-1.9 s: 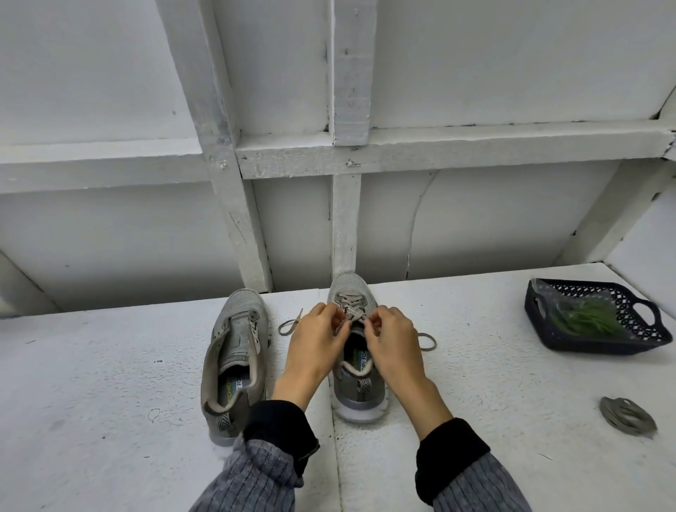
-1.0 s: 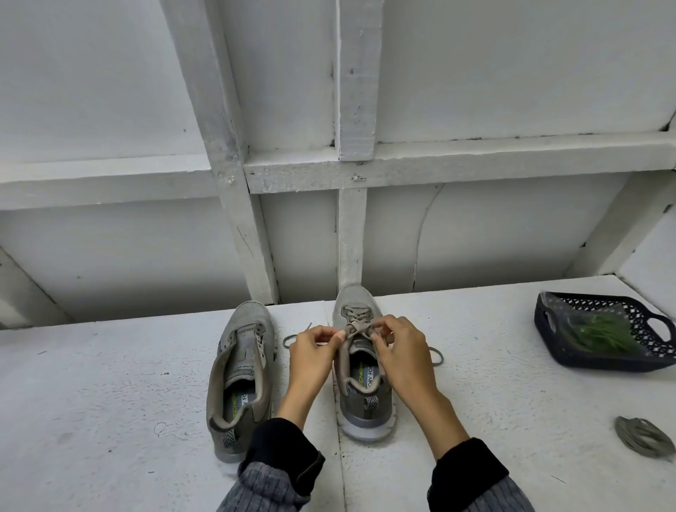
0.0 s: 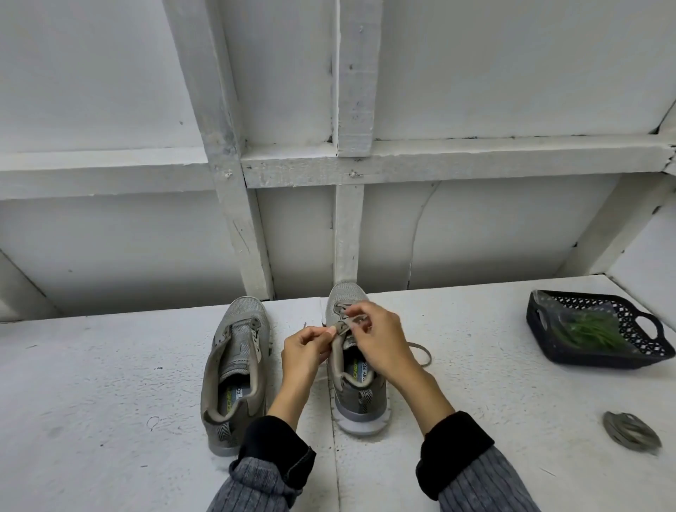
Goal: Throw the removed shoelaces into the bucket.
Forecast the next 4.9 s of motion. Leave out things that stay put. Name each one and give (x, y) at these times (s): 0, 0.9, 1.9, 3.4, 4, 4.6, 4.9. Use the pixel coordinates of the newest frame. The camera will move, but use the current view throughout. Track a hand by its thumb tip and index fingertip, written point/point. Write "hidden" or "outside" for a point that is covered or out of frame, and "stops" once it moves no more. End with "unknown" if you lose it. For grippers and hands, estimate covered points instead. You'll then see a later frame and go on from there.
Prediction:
grey shoelace: (349, 320) (361, 325) (363, 326) (352, 319) (350, 317) (358, 320) (358, 315)
left hand: (333, 331)/(336, 335) (332, 331)/(333, 334) (333, 332)/(334, 333) (341, 324)/(338, 324) (328, 308)/(333, 311) (355, 319)/(359, 307) (363, 333)/(360, 335)
right hand: (352, 321)/(344, 312) (407, 291)/(402, 295) (403, 293)/(394, 300) (380, 326)/(380, 339) stops

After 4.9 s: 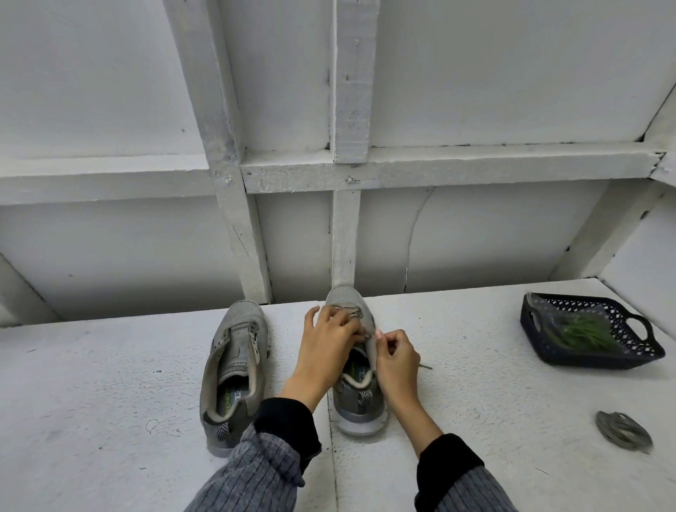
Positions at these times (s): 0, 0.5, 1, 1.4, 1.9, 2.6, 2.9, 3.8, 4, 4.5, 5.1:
grey shoelace: (355, 318) (343, 324) (346, 320) (348, 319) (349, 316) (349, 319) (353, 325) (348, 324) (358, 328) (346, 324) (362, 328)
left hand: (360, 335)/(357, 337) (283, 287)/(290, 290) (323, 330)/(323, 333) (331, 320)/(335, 320) (347, 320)/(340, 324) (332, 323)/(333, 329) (340, 326)/(340, 331) (336, 338)/(337, 338) stops
right hand: (378, 331)/(379, 345) (378, 331)/(379, 344) (377, 330)/(378, 345) (370, 328)/(374, 337) (362, 320)/(368, 325) (376, 322)/(379, 331) (375, 325)/(380, 334) (353, 326)/(352, 327) (393, 329)/(393, 335) (356, 325)/(348, 310) (396, 307)/(392, 308)

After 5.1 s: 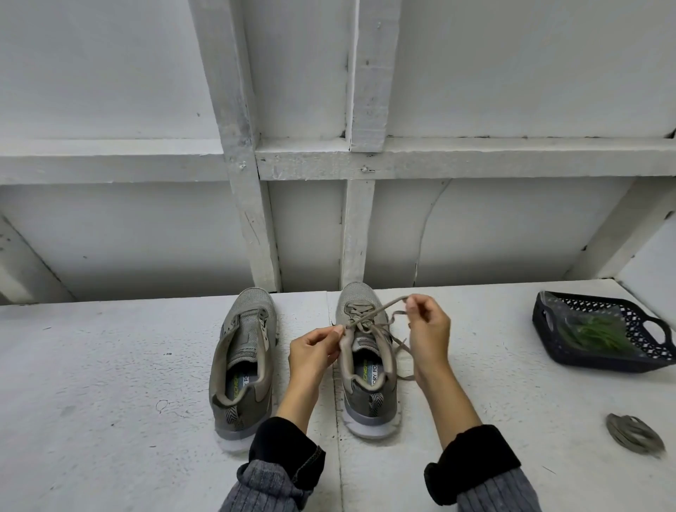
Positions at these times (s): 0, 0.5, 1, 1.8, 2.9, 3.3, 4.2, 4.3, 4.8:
grey shoelace: (372, 320) (370, 324) (358, 322) (373, 324) (364, 316) (364, 316) (364, 315) (371, 317) (371, 318)
left hand: (341, 330)/(343, 329) (341, 330)/(344, 329) (343, 329)/(344, 328) (343, 330)/(344, 329) (346, 317)/(346, 336) (346, 317)/(350, 331) (339, 302)/(339, 298) (361, 307)/(366, 304) (358, 300)/(366, 312)
right hand: (407, 300)/(403, 301) (415, 336)/(419, 326) (363, 323)/(361, 319) (419, 329)/(414, 328) (397, 322)/(399, 331) (399, 324)/(397, 336) stops

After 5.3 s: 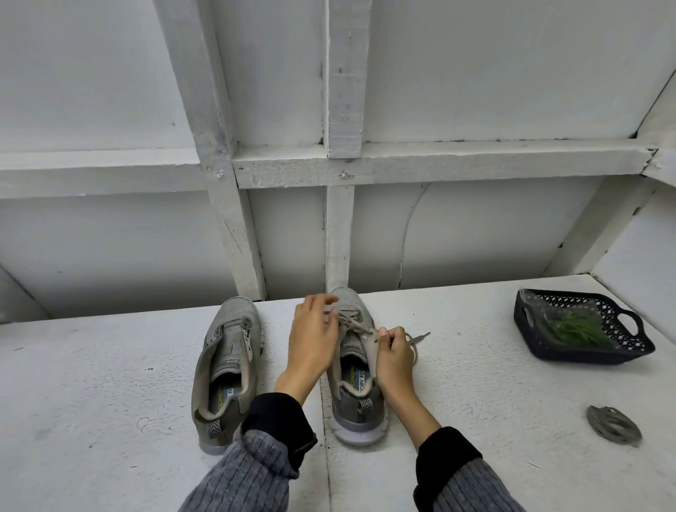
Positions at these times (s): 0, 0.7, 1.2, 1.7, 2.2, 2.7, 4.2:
left hand: (335, 305)/(337, 299) (346, 308)/(352, 317) (283, 301)/(293, 304) (331, 314)/(327, 296) (366, 321)/(364, 325) (286, 289)/(298, 292) (334, 320)/(328, 326)
right hand: (384, 327)/(382, 342) (385, 328)/(382, 341) (385, 329)/(382, 343) (385, 327)/(383, 343) (385, 328)/(381, 341) (384, 328)/(382, 343) (373, 320)/(377, 328)

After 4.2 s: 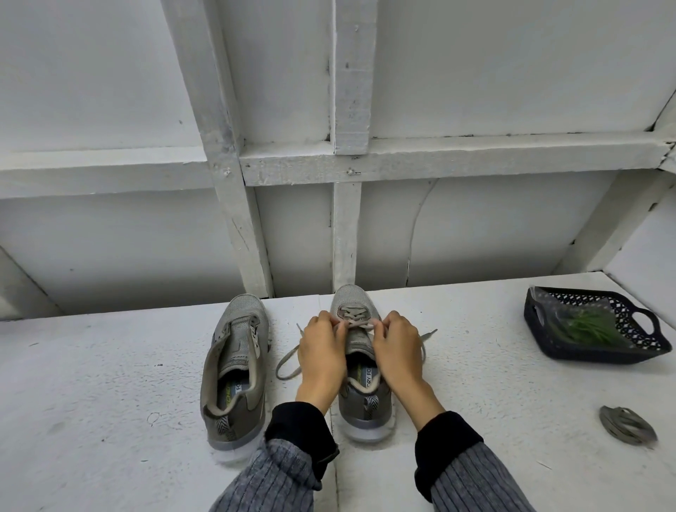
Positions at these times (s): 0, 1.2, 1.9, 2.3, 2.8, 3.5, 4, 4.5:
grey shoelace: (356, 319) (344, 321) (349, 322) (340, 322) (347, 324) (352, 325) (346, 324) (346, 324)
left hand: (341, 317)/(335, 324) (329, 332)/(331, 334) stops
right hand: (381, 318)/(384, 325) (342, 329)/(338, 322) (393, 321)/(389, 315) (351, 324)/(336, 309) (355, 325)/(347, 329) (395, 321)/(396, 325) (345, 329)/(343, 320) (377, 295)/(371, 297)

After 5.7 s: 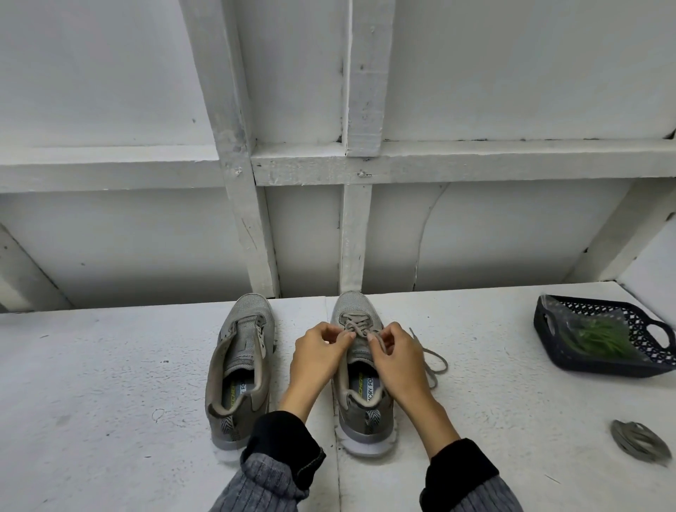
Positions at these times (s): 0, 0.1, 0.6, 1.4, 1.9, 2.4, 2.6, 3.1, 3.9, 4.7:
left hand: (352, 330)/(346, 335) (349, 331)/(343, 337) (337, 326)/(335, 337) (367, 321)/(368, 328) (318, 317)/(322, 320) (364, 320)/(366, 314) (365, 323)/(365, 323) (315, 285)/(325, 290) (331, 316)/(330, 305) (309, 289)/(310, 304)
right hand: (370, 334)/(378, 343) (378, 332)/(384, 346) (389, 332)/(388, 350) (390, 325)/(392, 347) stops

